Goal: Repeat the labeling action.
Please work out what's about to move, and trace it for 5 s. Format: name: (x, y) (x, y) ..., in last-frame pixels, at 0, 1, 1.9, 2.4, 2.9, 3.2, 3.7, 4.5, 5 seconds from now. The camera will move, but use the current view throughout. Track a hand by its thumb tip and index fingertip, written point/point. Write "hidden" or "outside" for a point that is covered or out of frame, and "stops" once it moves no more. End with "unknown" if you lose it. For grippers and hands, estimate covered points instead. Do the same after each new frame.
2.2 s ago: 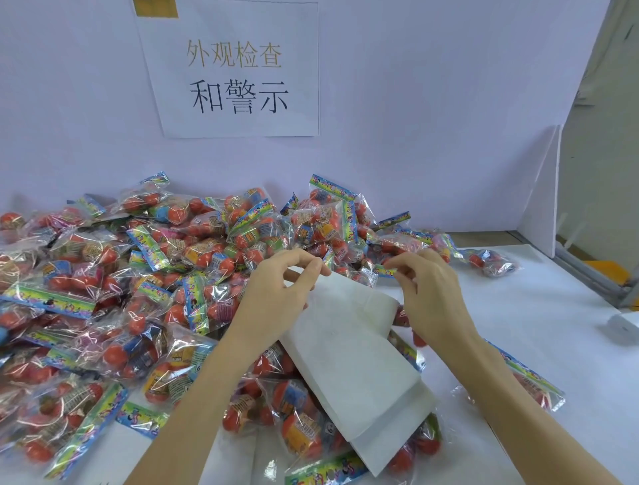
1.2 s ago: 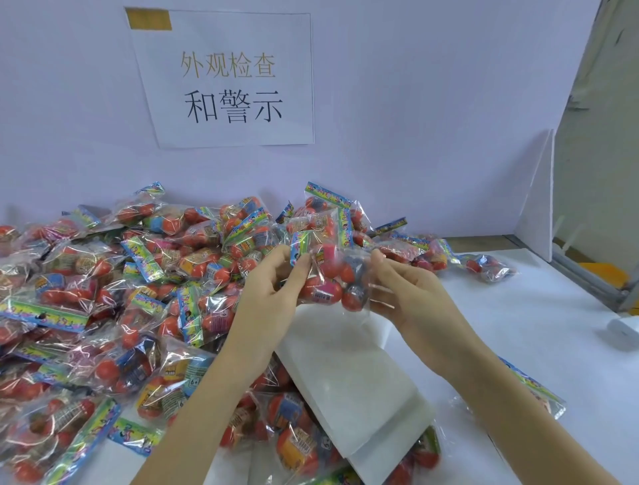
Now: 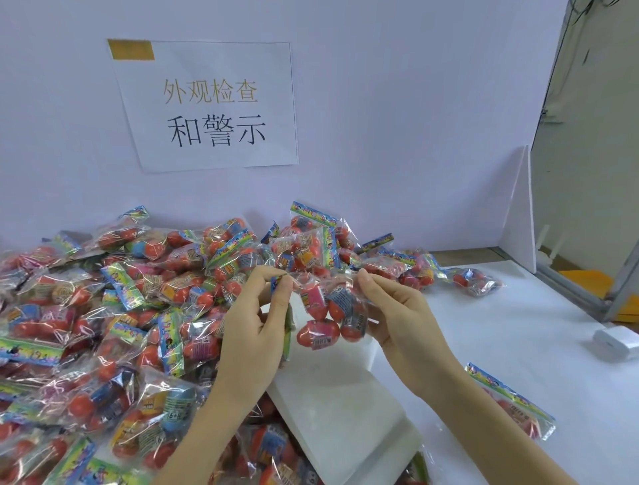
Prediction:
clear bag of red toy eggs: (321, 312) (299, 325) (338, 320) (337, 310) (339, 314) (333, 318) (332, 276) (335, 287) (311, 316)
left hand: (286, 281)/(294, 289) (287, 277)/(291, 285) (304, 286)/(309, 286) (296, 284)/(298, 289) (314, 289)/(312, 301) (303, 286)/(292, 307) (318, 296)/(299, 262) (325, 330)/(344, 300) (293, 281)/(289, 279)
right hand: (360, 273)/(336, 280) (341, 291)/(329, 300) (351, 279)/(338, 277) (357, 278)/(353, 288) (352, 281)/(349, 285) (363, 272)/(340, 279) (359, 273)/(342, 280) (347, 283)/(330, 306) (336, 292)/(318, 317)

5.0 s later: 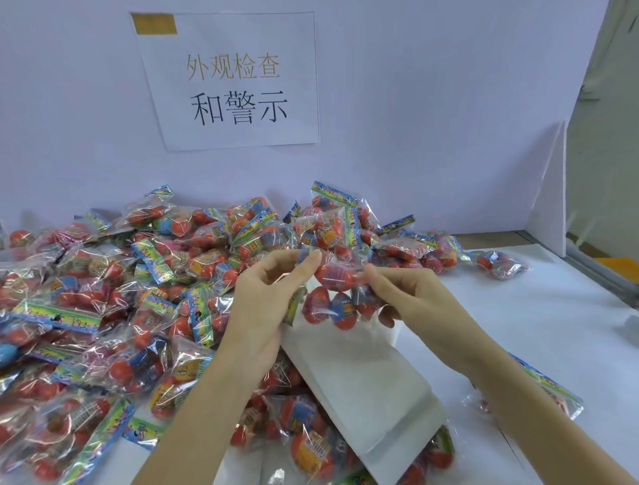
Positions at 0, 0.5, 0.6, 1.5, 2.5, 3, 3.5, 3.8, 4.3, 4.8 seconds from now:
clear bag of red toy eggs: (336, 292) (353, 282) (353, 280) (352, 238) (309, 257) (309, 253) (301, 254) (292, 254) (234, 244) (307, 250)
white sheet of warning labels: (356, 382) (356, 382) (356, 382) (356, 382) (369, 292) (354, 296) (342, 302) (340, 302) (351, 345) (351, 345)
left hand: (321, 256)/(315, 256) (332, 248)/(331, 277) (333, 252)/(335, 277) (337, 243)/(305, 211) (356, 288)/(337, 293) (345, 282)/(337, 286) (325, 259)/(315, 309) (313, 268)/(300, 307) (260, 246)/(236, 196) (332, 274)/(297, 205)
right hand: (364, 268)/(345, 293) (393, 246)/(368, 281) (395, 246)/(370, 282) (371, 275)/(358, 268) (394, 261)/(398, 234) (370, 271)/(361, 260) (357, 288)/(348, 277) (349, 291)/(339, 289) (392, 252)/(390, 229) (392, 255)/(391, 221)

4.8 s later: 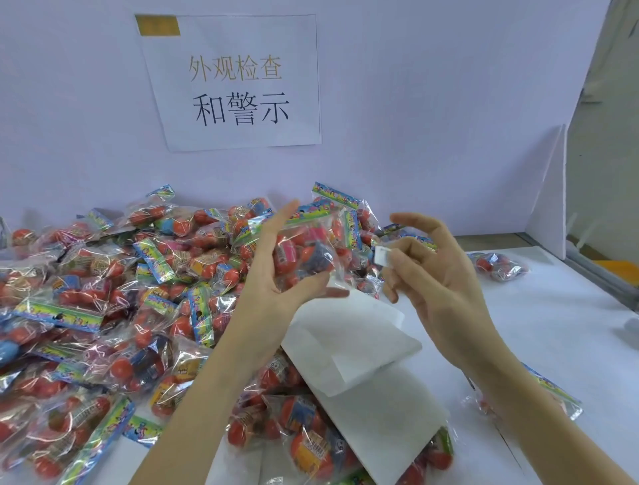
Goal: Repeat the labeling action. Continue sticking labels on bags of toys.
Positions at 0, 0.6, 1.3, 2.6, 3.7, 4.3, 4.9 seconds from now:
clear bag of red toy eggs: (308, 250) (318, 259) (323, 260) (334, 253) hidden (401, 284) (401, 284)
small white warning label: (382, 256) (361, 271) (353, 281) (352, 273) hidden hidden hidden
left hand: (332, 274)/(298, 205) (341, 276)/(328, 225) (345, 282)/(338, 227) (341, 262)/(325, 237) (294, 249)/(310, 264) (309, 262)/(321, 277) (328, 283)/(336, 293)
right hand: (391, 256)/(391, 222) (371, 269)/(375, 230) (355, 286)/(356, 241) (370, 256)/(351, 263) (383, 254)/(371, 241) (372, 309)/(354, 292) (378, 293)/(378, 299)

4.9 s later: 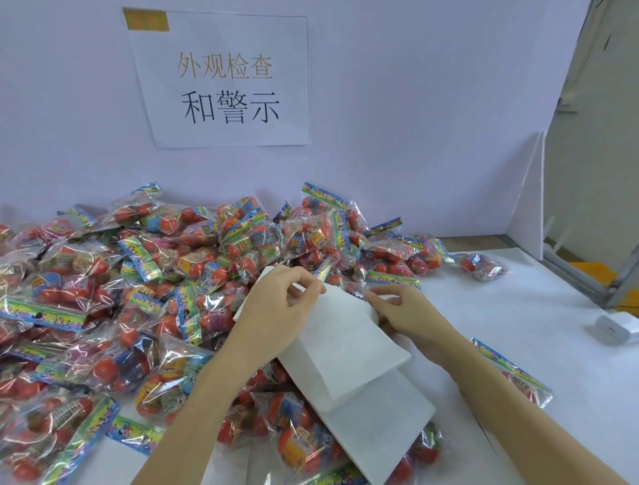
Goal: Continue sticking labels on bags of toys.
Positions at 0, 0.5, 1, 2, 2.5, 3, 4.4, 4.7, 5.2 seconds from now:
clear bag of red toy eggs: hidden (349, 242) (326, 272) (333, 291) (325, 285) (346, 272) (352, 312) (345, 293) (334, 284)
white sheet of warning labels: (339, 345) (340, 348) (348, 361) stops
left hand: (317, 281)/(325, 292) (324, 287)/(325, 295) (327, 262)/(326, 262) (329, 261)/(332, 267) (293, 240)/(305, 271) (331, 267)/(339, 264) (329, 265)/(337, 271) (312, 255)/(328, 252) (300, 263)/(300, 244)
right hand: (365, 292)/(365, 297) (376, 255)/(392, 257) (339, 271)/(331, 278) (358, 259)/(348, 273) (372, 252)/(352, 276) (398, 233)/(363, 243) (375, 273)/(357, 270) (374, 257)/(379, 276) (350, 276)/(344, 280)

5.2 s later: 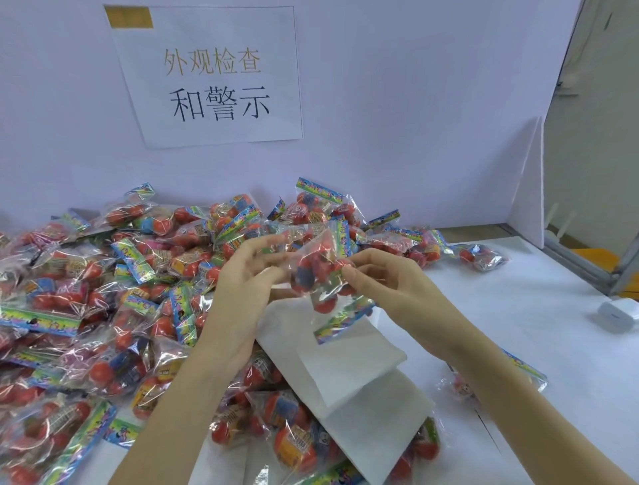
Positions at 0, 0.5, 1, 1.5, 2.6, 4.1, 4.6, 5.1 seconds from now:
clear bag of red toy eggs: (327, 280) (336, 281) (347, 254) (340, 285) (301, 260) (303, 258) (300, 255) (301, 253)
left hand: (292, 259)/(293, 240) (299, 249)/(309, 252) (334, 282)/(335, 258) (331, 260)/(312, 240) (269, 237)/(270, 253) (273, 236)/(319, 260) (310, 265)/(310, 251) (295, 250)/(303, 256)
right hand: (343, 271)/(338, 275) (364, 246)/(345, 265) (384, 224)/(336, 261) (339, 266)/(343, 282) (331, 289)/(328, 297) (333, 289)/(327, 247) (355, 260)/(344, 243) (349, 264)/(344, 255)

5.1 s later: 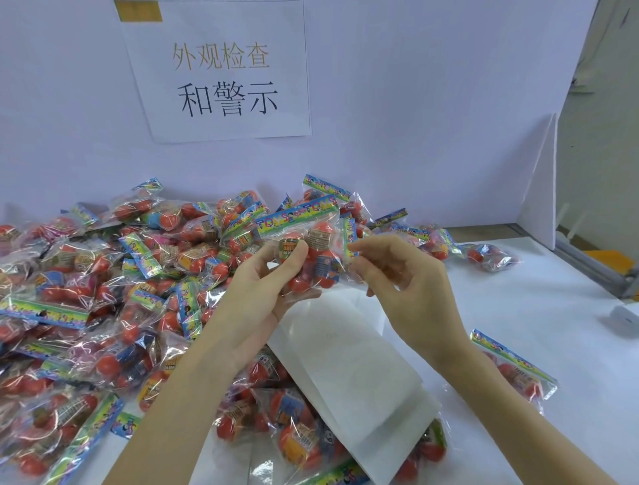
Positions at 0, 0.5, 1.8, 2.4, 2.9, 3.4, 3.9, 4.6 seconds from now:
clear bag of red toy eggs: (308, 250) (318, 252) (335, 264) (312, 257) (302, 250) (300, 247) (293, 241) (293, 246)
white sheet of warning labels: (347, 365) (347, 365) (338, 348) (334, 321) (334, 313) (330, 313) (322, 312) (341, 368)
small white warning label: hidden hidden hidden hidden hidden (332, 285) (325, 280) (347, 267)
left hand: (302, 248)/(310, 253) (314, 256)/(329, 253) (359, 305)/(340, 308) (345, 335)/(325, 304) (339, 304)/(325, 289) (314, 267)/(323, 280) (305, 260)/(316, 280) (312, 269)/(324, 253)
right hand: (356, 262)/(352, 253) (354, 267)/(348, 254) (343, 325)/(344, 299) (369, 273)/(371, 274) (346, 287)/(335, 276) (347, 281)/(341, 272) (346, 278)/(338, 269) (357, 264)/(355, 266)

